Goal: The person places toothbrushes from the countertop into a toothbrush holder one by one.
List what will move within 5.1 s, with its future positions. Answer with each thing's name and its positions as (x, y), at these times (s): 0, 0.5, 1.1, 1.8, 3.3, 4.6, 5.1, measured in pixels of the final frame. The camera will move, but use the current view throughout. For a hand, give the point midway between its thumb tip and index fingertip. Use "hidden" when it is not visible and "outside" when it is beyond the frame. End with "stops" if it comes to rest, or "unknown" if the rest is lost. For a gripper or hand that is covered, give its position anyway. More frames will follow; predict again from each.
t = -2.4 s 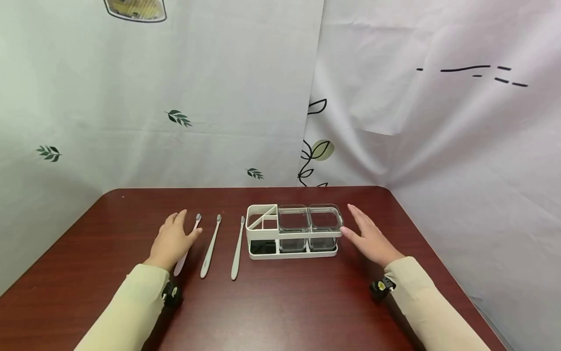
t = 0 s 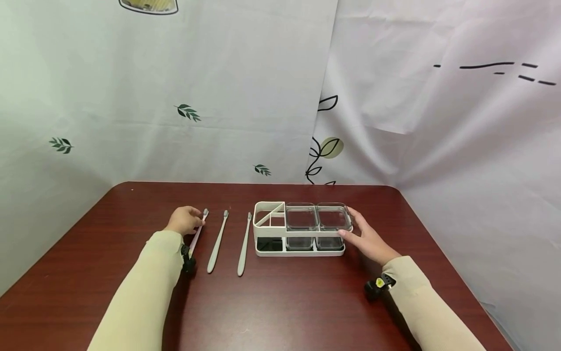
pink toothbrush: (196, 238) (196, 238) (198, 237) (199, 234) (218, 201) (250, 189) (257, 188)
left hand: (194, 221) (194, 224) (196, 227) (197, 220) (210, 178) (232, 168) (240, 171)

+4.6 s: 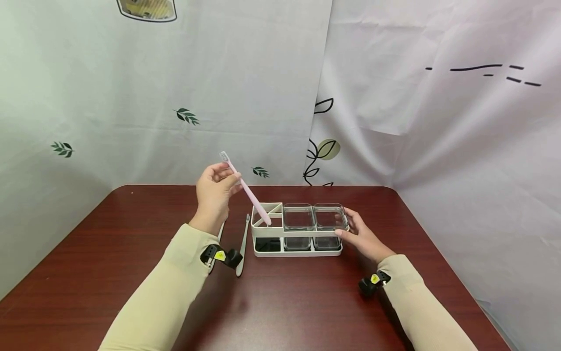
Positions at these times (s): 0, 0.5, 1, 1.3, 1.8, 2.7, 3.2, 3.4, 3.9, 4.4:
pink toothbrush: (247, 189) (254, 188) (263, 195) (270, 202) (274, 209) (279, 216) stops
left hand: (229, 169) (237, 173) (252, 181) (260, 187) (269, 194) (275, 201) stops

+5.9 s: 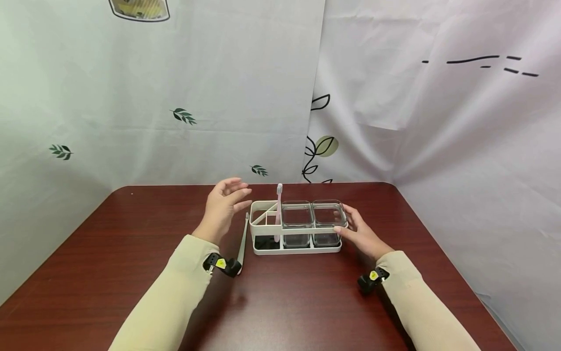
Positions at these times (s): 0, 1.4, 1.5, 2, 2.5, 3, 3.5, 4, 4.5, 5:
left hand: (239, 185) (208, 204) (208, 205) (211, 212) (214, 217) (216, 219) stops

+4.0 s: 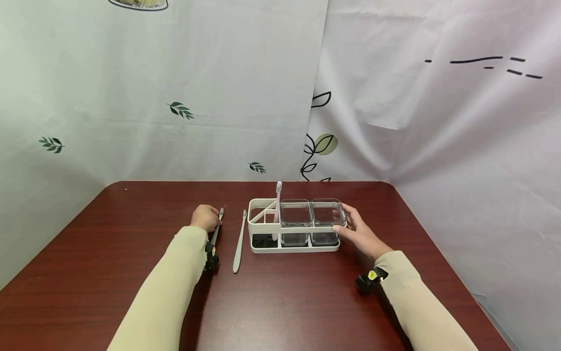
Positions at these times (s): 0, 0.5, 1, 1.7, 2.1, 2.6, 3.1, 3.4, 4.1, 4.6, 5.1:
pale grey-green toothbrush: (214, 239) (214, 239) (214, 237) (220, 219) (223, 209) (231, 197) (241, 190) (243, 185) (253, 184) (262, 191) (267, 200)
left hand: (213, 222) (215, 222) (214, 219) (211, 192) (212, 183) (221, 168) (225, 160) (224, 157) (236, 160) (250, 170) (259, 180)

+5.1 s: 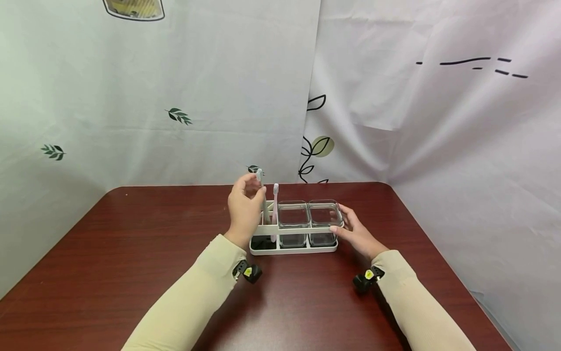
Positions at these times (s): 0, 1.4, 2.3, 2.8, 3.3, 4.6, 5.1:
pale grey-green toothbrush: (264, 202) (268, 213) stops
left hand: (256, 182) (261, 195) (260, 196) (257, 196) (246, 194) (227, 209) (232, 215)

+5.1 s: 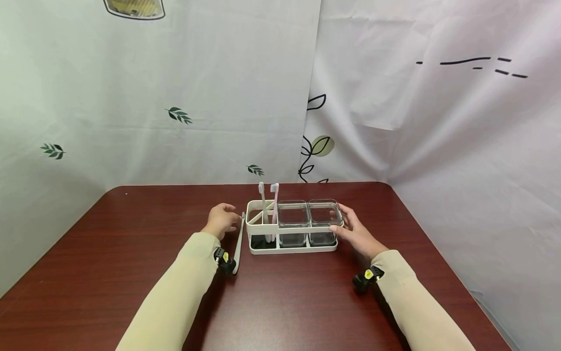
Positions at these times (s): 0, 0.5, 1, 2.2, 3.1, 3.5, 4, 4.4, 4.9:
off-white toothbrush: (239, 243) (239, 243) (239, 243) (237, 242) (234, 232) (236, 227) (235, 222) (236, 220) (241, 209)
left hand: (231, 215) (234, 220) (236, 224) (236, 224) (228, 211) (228, 203) (227, 197) (228, 194) (227, 184)

